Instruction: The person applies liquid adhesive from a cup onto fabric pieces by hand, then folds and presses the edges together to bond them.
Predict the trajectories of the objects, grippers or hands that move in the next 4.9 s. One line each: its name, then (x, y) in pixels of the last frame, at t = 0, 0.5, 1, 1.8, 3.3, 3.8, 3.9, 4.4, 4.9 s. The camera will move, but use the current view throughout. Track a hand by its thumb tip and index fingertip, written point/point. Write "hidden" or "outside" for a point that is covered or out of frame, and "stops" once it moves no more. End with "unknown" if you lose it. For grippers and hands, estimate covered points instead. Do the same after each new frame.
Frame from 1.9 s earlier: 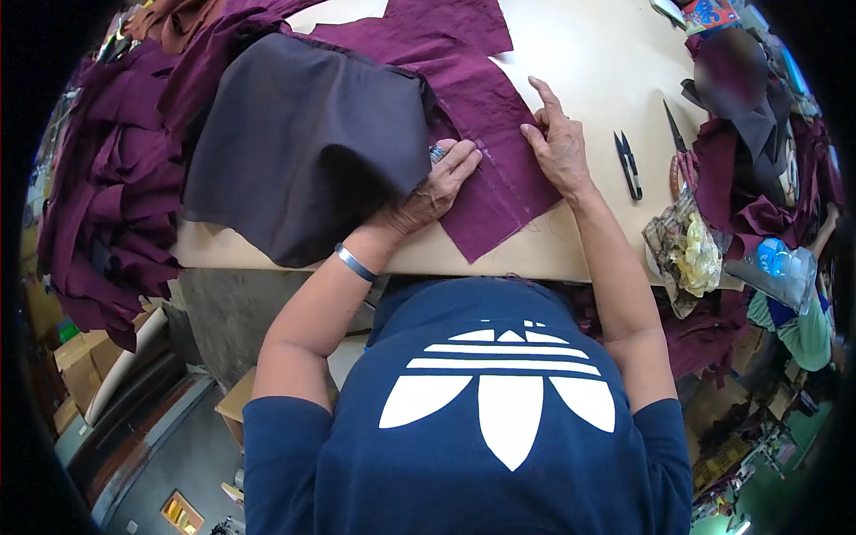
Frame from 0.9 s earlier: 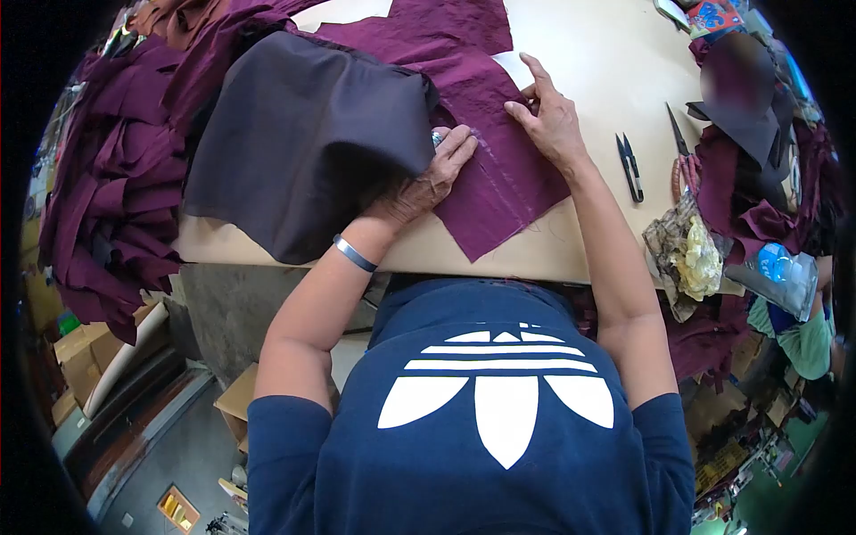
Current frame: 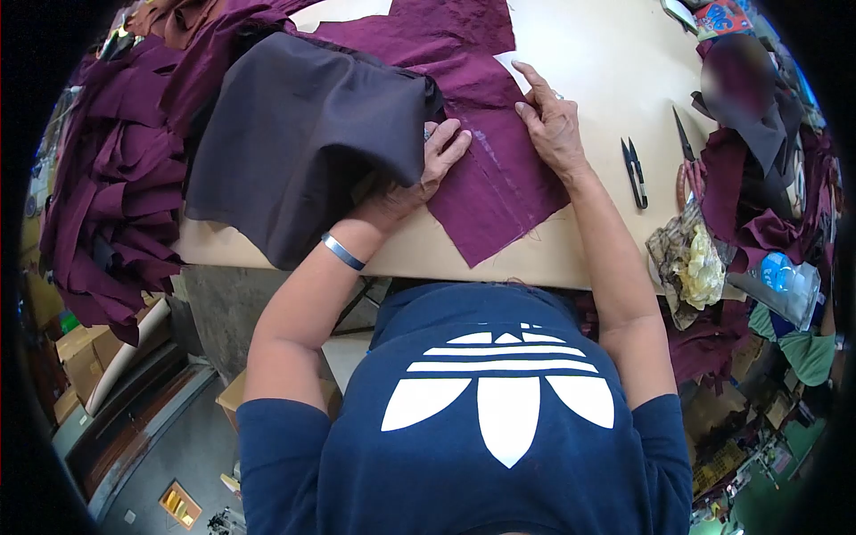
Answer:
maroon garment piece with dark grey lining: (397, 120) (399, 123) (393, 119) (393, 119) (396, 110) (403, 114) (401, 110) (365, 94) (355, 90)
black thread snips: (634, 174) (634, 174) (634, 174) (634, 174) (634, 174) (634, 174) (634, 174) (620, 150) (422, 44)
left hand: (443, 151)/(466, 130) (443, 155)/(467, 135) (426, 134)/(449, 113) (429, 135)/(454, 112) (411, 89)/(409, 57) (450, 89)/(412, 62) (449, 88)/(409, 60) (436, 82)/(392, 51) (446, 122)/(413, 87)
right hand: (514, 108)/(516, 61) (507, 197)/(495, 122) (493, 86)/(507, 35) (490, 75)/(499, 23) (460, 143)/(430, 118) (467, 153)/(446, 130) (518, 154)/(500, 126) (617, 158)/(621, 139) (414, 53)/(403, 39)

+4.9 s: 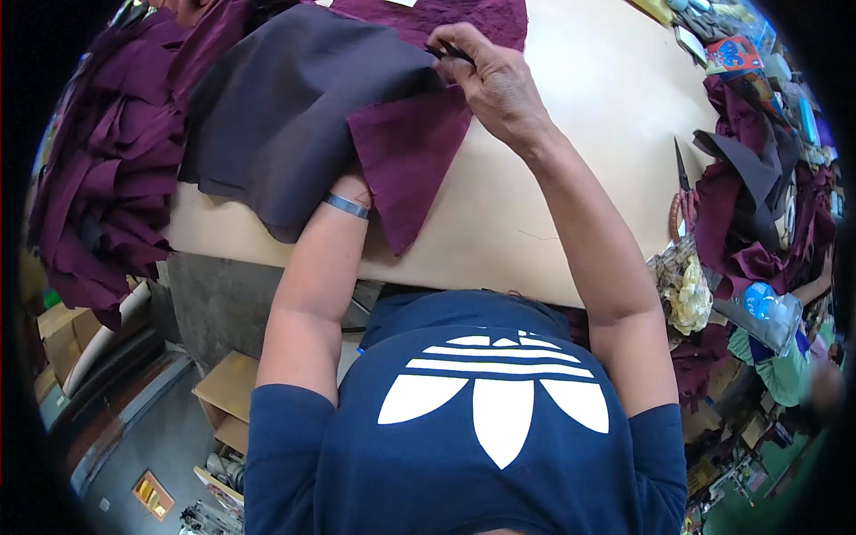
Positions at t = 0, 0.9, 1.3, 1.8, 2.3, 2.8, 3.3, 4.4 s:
maroon garment piece with dark grey lining: (374, 91) (377, 94) (379, 96) (384, 103) (388, 107) (374, 103) (353, 103) (465, 78)
black thread snips: (457, 55) (487, 78) (493, 91) (520, 141) (555, 235) (621, 199) stops
left hand: (461, 134)/(429, 94) (407, 94)/(393, 66) (437, 90)/(414, 58) (469, 124)/(438, 76) (468, 121)/(434, 78) (463, 141)/(431, 110) (432, 114)/(420, 86) (437, 102)/(439, 85)
right hand: (444, 63)/(434, 46) (447, 99)/(432, 95) (449, 115)/(439, 111) (477, 155)/(465, 149) (526, 254)/(516, 243) (526, 171)/(536, 126) (490, 158)/(489, 105) (550, 205)/(551, 183)

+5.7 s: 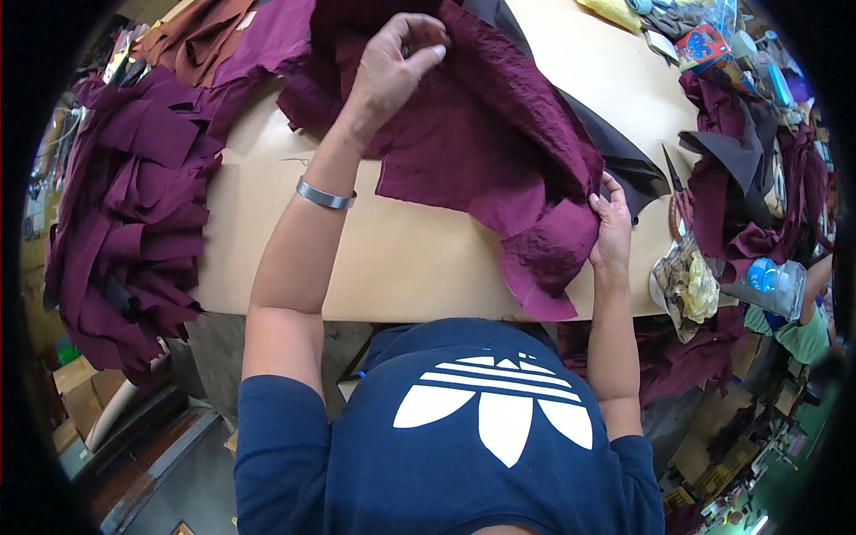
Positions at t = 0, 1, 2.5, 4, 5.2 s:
maroon garment piece with dark grey lining: (481, 134) (445, 156) (365, 122) (375, 9) (336, 14)
maroon garment piece with dark grey lining: (729, 174) (729, 174) (729, 174) (729, 174) (828, 228)
left hand: (441, 51)/(440, 34) (443, 239)/(428, 230) (200, 225)/(216, 181) (262, 96)/(265, 63) (576, 212)/(555, 140)
right hand: (590, 194)/(598, 171) (607, 156)/(624, 127) (595, 143)/(534, 96) (482, 37)/outside unknown

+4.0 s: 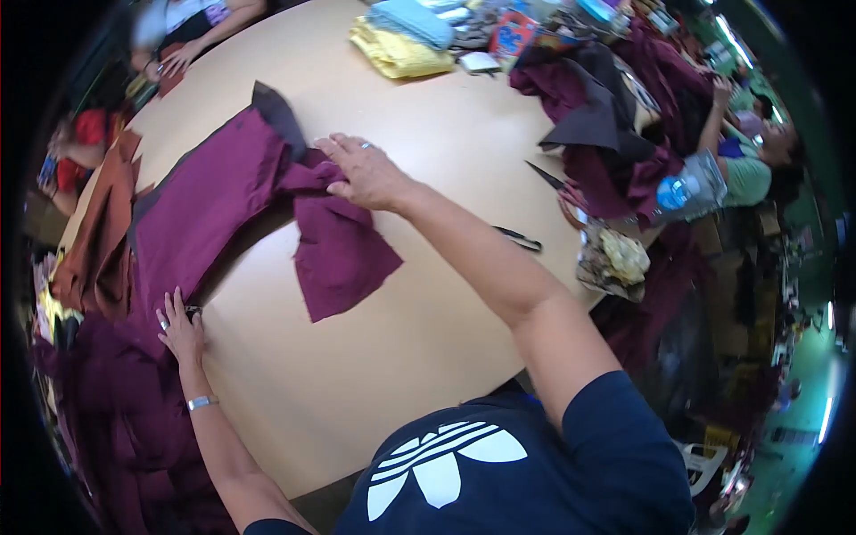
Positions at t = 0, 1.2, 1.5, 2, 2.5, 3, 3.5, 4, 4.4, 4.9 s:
maroon garment piece with dark grey lining: (234, 187) (209, 212) stops
maroon garment piece with dark grey lining: (602, 127) (701, 152) (484, 270) (409, 345) (346, 405) (302, 445) (292, 422) (298, 363) (295, 361) (333, 329)
left hand: (191, 318)/(176, 287) (482, 300)/(433, 266) unknown

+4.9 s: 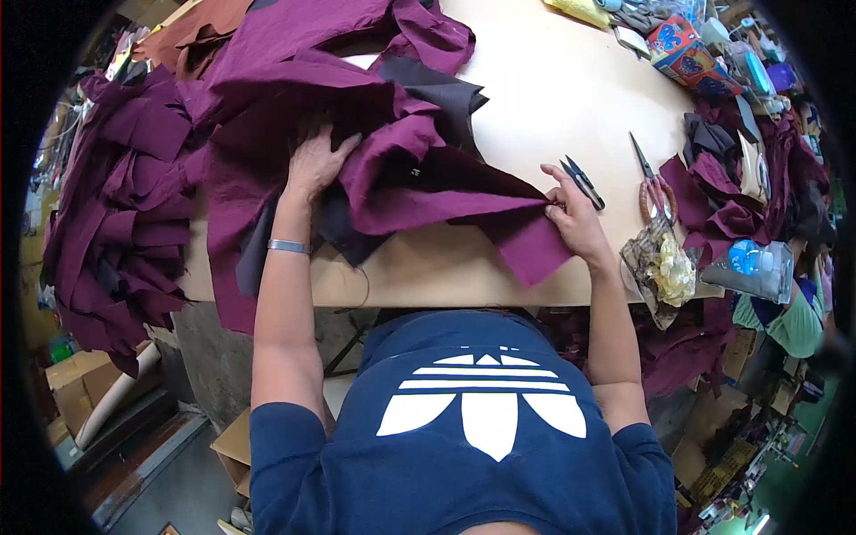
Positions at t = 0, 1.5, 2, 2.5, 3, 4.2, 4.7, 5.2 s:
maroon garment piece with dark grey lining: (368, 160) (354, 165) (380, 151) (377, 177) (363, 174) (352, 183) (360, 177) (388, 174)
cardboard piece crusted with dried glue: (659, 269) (659, 269) (659, 269) (659, 269) (672, 253) (629, 156) stops
left hand: (354, 134)/(327, 100) (442, 199)/(456, 181) (439, 192)/(448, 163) (417, 217)/(451, 201) (428, 231)/(449, 198) (430, 223)/(446, 196) (433, 217)/(460, 192) (470, 189)/(502, 171)
right hand: (547, 214)/(541, 166) (514, 214)/(504, 175) (567, 188)/(550, 137) (614, 220)/(620, 174) (676, 278)/(721, 239) (542, 180)/(549, 143) (578, 200)/(585, 165) (631, 299)/(654, 271)

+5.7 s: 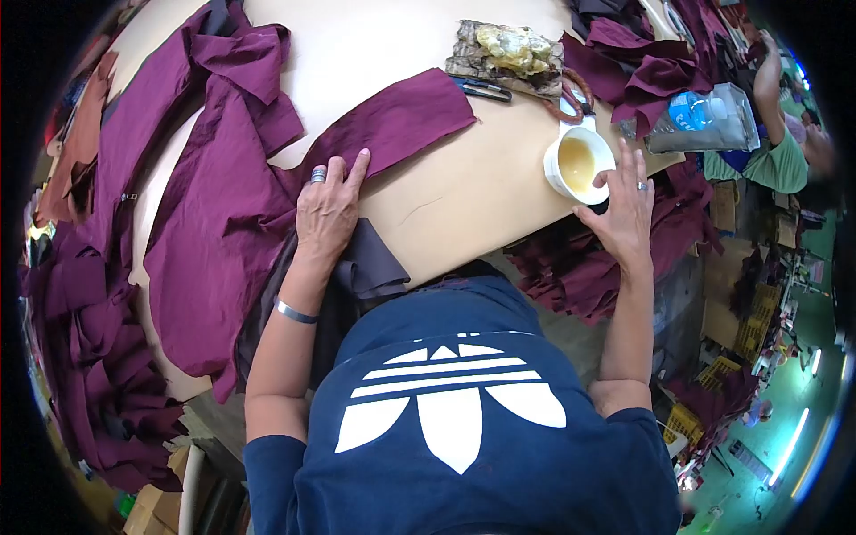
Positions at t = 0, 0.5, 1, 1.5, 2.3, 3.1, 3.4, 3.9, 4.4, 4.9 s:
left hand: (345, 183)/(363, 149) (347, 188)/(374, 151) (347, 188)/(373, 153) (346, 201)/(366, 169) (352, 228)/(347, 216) (352, 218)/(347, 209) (352, 218)/(347, 208) (353, 217)/(348, 208) (353, 219)/(346, 209) (347, 228)/(341, 218)
right hand: (582, 208)/(601, 184) (490, 161)/(474, 129) (477, 150)/(473, 120) (487, 142)/(478, 113) (473, 157)/(442, 128) (579, 215)/(588, 172) (572, 209)/(583, 173) (498, 197)/(475, 171) (440, 176)/(432, 143) (450, 173)/(415, 145)

